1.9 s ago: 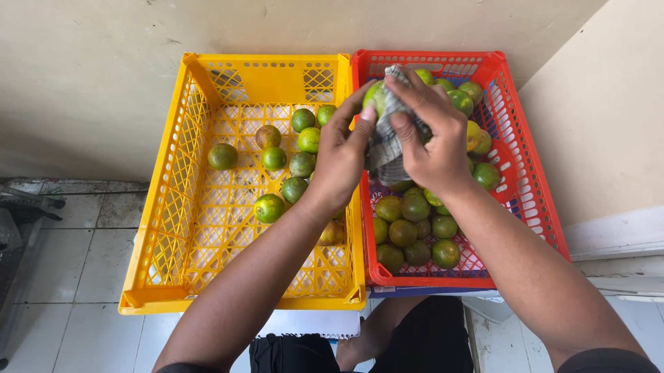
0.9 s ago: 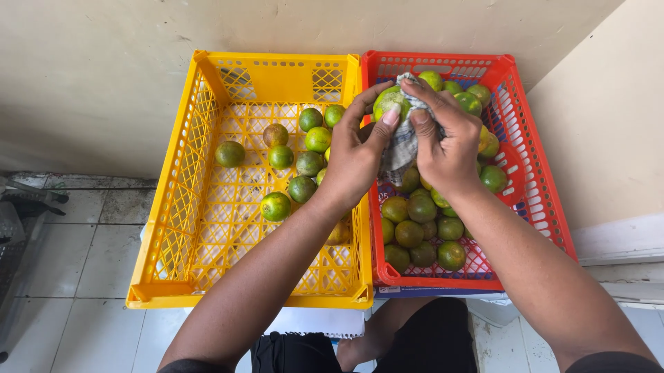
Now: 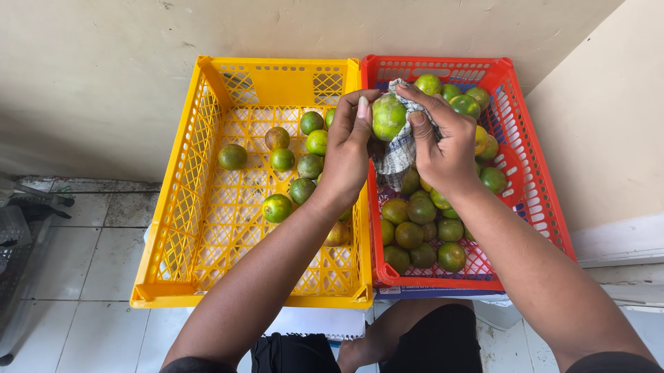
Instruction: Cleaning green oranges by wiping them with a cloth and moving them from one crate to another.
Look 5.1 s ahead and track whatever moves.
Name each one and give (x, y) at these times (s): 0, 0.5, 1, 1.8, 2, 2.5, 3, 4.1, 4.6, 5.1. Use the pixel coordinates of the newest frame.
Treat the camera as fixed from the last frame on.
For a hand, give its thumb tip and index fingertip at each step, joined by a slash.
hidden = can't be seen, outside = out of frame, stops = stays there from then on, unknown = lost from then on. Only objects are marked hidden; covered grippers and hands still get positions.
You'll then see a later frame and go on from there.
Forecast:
checkered cloth: (398, 145) (402, 145) (400, 144) (403, 148) (403, 141) (405, 134) (401, 140) (404, 132) (405, 133) (398, 143)
left hand: (358, 104)/(377, 89) (375, 107)/(378, 92) (377, 112)/(387, 90) (359, 103)/(374, 89) (368, 107)/(390, 96) (380, 114)/(382, 96) (379, 112)/(387, 91) (377, 108)/(383, 92) (377, 111)/(382, 94) (389, 115)/(388, 87)
right hand: (416, 110)/(398, 86) (409, 113)/(399, 78) (406, 116)/(399, 84) (415, 111)/(402, 87) (397, 132)/(391, 89) (388, 131)/(395, 86) (392, 128)/(399, 84) (381, 139)/(392, 91) (380, 142)/(393, 89) (410, 121)/(395, 80)

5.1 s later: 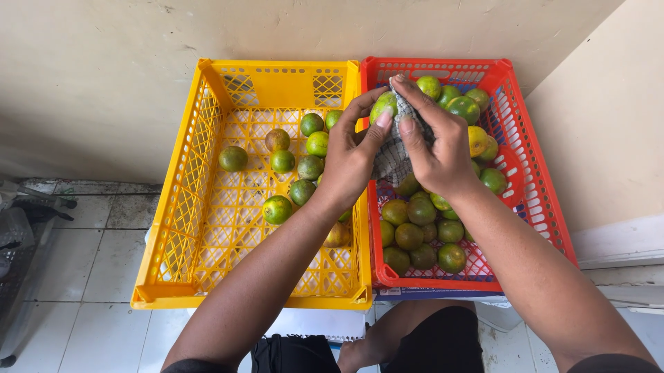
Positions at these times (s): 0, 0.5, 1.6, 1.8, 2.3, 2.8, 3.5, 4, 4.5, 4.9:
checkered cloth: (395, 143) (404, 138) (398, 145) (399, 146) (400, 133) (404, 131) (398, 147) stops
left hand: (386, 115)/(386, 88) (394, 125)/(394, 83) (366, 111)/(381, 97) (352, 102)/(377, 93) (369, 109)/(374, 95) (376, 110)/(383, 96) (381, 117)/(380, 87) (358, 106)/(376, 95) (358, 107)/(378, 99) (365, 107)/(382, 101)
right hand: (407, 121)/(392, 80) (406, 120)/(396, 84) (413, 105)/(394, 85) (406, 116)/(394, 90) (388, 131)/(392, 81) (391, 132)/(394, 84) (398, 118)/(389, 91) (403, 123)/(394, 88) (389, 129)/(391, 85) (399, 118)/(392, 92)

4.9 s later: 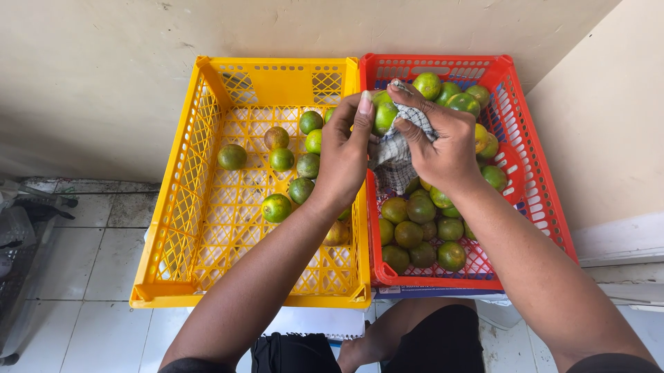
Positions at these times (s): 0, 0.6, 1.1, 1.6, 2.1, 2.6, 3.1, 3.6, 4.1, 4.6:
checkered cloth: (398, 145) (397, 145) (399, 142) (398, 143) (401, 145) (399, 144) (399, 141) (398, 133) (400, 131) (398, 140)
left hand: (362, 105)/(380, 98) (381, 118)/(384, 83) (385, 118)/(387, 81) (374, 114)/(386, 88) (370, 112)/(375, 87) (369, 109)/(377, 92) (358, 104)/(380, 91) (374, 110)/(386, 104) (384, 112)/(386, 89) (382, 119)/(388, 92)
right hand: (396, 116)/(389, 89) (392, 124)/(391, 83) (397, 120)/(398, 79) (409, 106)/(392, 85) (415, 104)/(397, 84) (416, 108)/(397, 83) (400, 117)/(388, 83) (387, 129)/(378, 91) (388, 124)/(387, 77) (411, 102)/(389, 77)

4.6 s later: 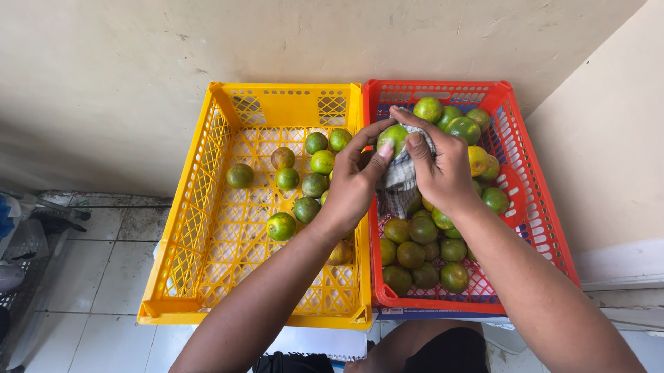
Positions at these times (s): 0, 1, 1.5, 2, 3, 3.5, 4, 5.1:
checkered cloth: (402, 168) (406, 176) (410, 188) (408, 183) (399, 157) (403, 148) (402, 156) (398, 151)
left hand: (387, 147)/(392, 121) (384, 145)/(394, 128) (380, 144)/(391, 132) (374, 143)/(390, 130) (369, 139)/(377, 122) (381, 139)/(380, 118) (371, 136)/(381, 117) (366, 131)/(374, 121)
right hand: (413, 133)/(393, 108) (421, 127)/(393, 112) (415, 130)/(395, 122) (420, 133)/(395, 107) (401, 146)/(403, 118) (392, 144)/(391, 111) (391, 149)/(389, 116) (381, 155)/(388, 119)

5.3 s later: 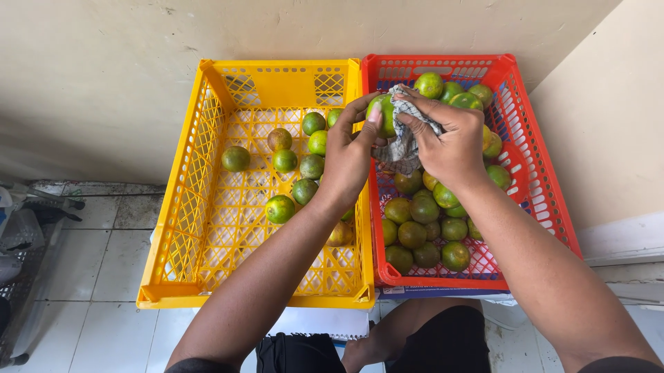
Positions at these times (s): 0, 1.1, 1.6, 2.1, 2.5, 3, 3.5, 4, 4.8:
bright green orange: (383, 115) hidden hidden hidden hidden hidden hidden (322, 158) (322, 158)
checkered cloth: (405, 134) (407, 135) (412, 162) (396, 149) (382, 151) (383, 153) (406, 131) (407, 130) (409, 118)
dark green orange: hidden (382, 143) (382, 143) hidden hidden hidden (395, 110) (384, 112) (356, 106)
left hand: (375, 109)/(378, 95) (353, 140)/(341, 133) (334, 164)/(329, 149) (368, 138)/(355, 131) (370, 142)/(356, 133) (376, 150)/(364, 128) (381, 119)/(369, 99) (389, 120)/(380, 95) (346, 98)/(352, 80)
right hand: (398, 113)/(397, 94) (407, 110)/(405, 109) (406, 147)/(405, 135) (395, 157)/(388, 129) (379, 167)/(382, 134) (383, 162)/(383, 137) (400, 111)/(398, 99) (402, 109)/(404, 100) (411, 106)/(425, 105)

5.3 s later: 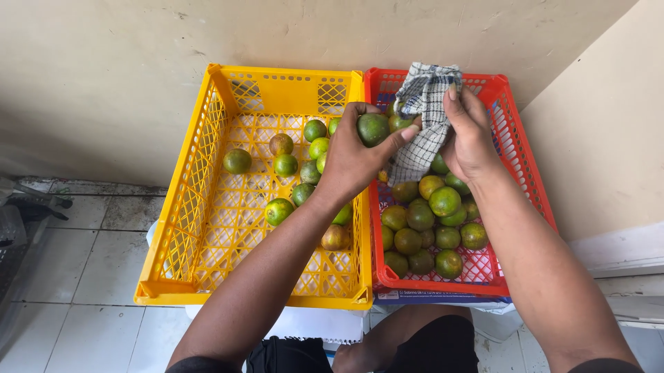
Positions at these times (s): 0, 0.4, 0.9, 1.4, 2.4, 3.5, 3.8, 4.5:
checkered cloth: (422, 119) (409, 113) (424, 97) (397, 123) (415, 125) (396, 143) (407, 150) (393, 147)
dark green orange: (373, 128) (378, 136) (369, 128) (363, 128) (345, 119) (381, 121) (394, 118) (381, 116)
left hand: (413, 136)/(378, 116) (413, 151)/(387, 121) (403, 132)/(373, 119) (394, 135)/(372, 118) (374, 103)/(346, 100) (391, 126)/(377, 101) (401, 130)/(383, 84) (370, 117)/(373, 100)
right hand: (449, 90)/(434, 86) (412, 109)/(414, 81) (425, 124)/(452, 46) (420, 151)/(416, 61) (430, 98)/(437, 99) (407, 130)/(385, 99) (423, 121)/(406, 91) (391, 128)/(385, 99)

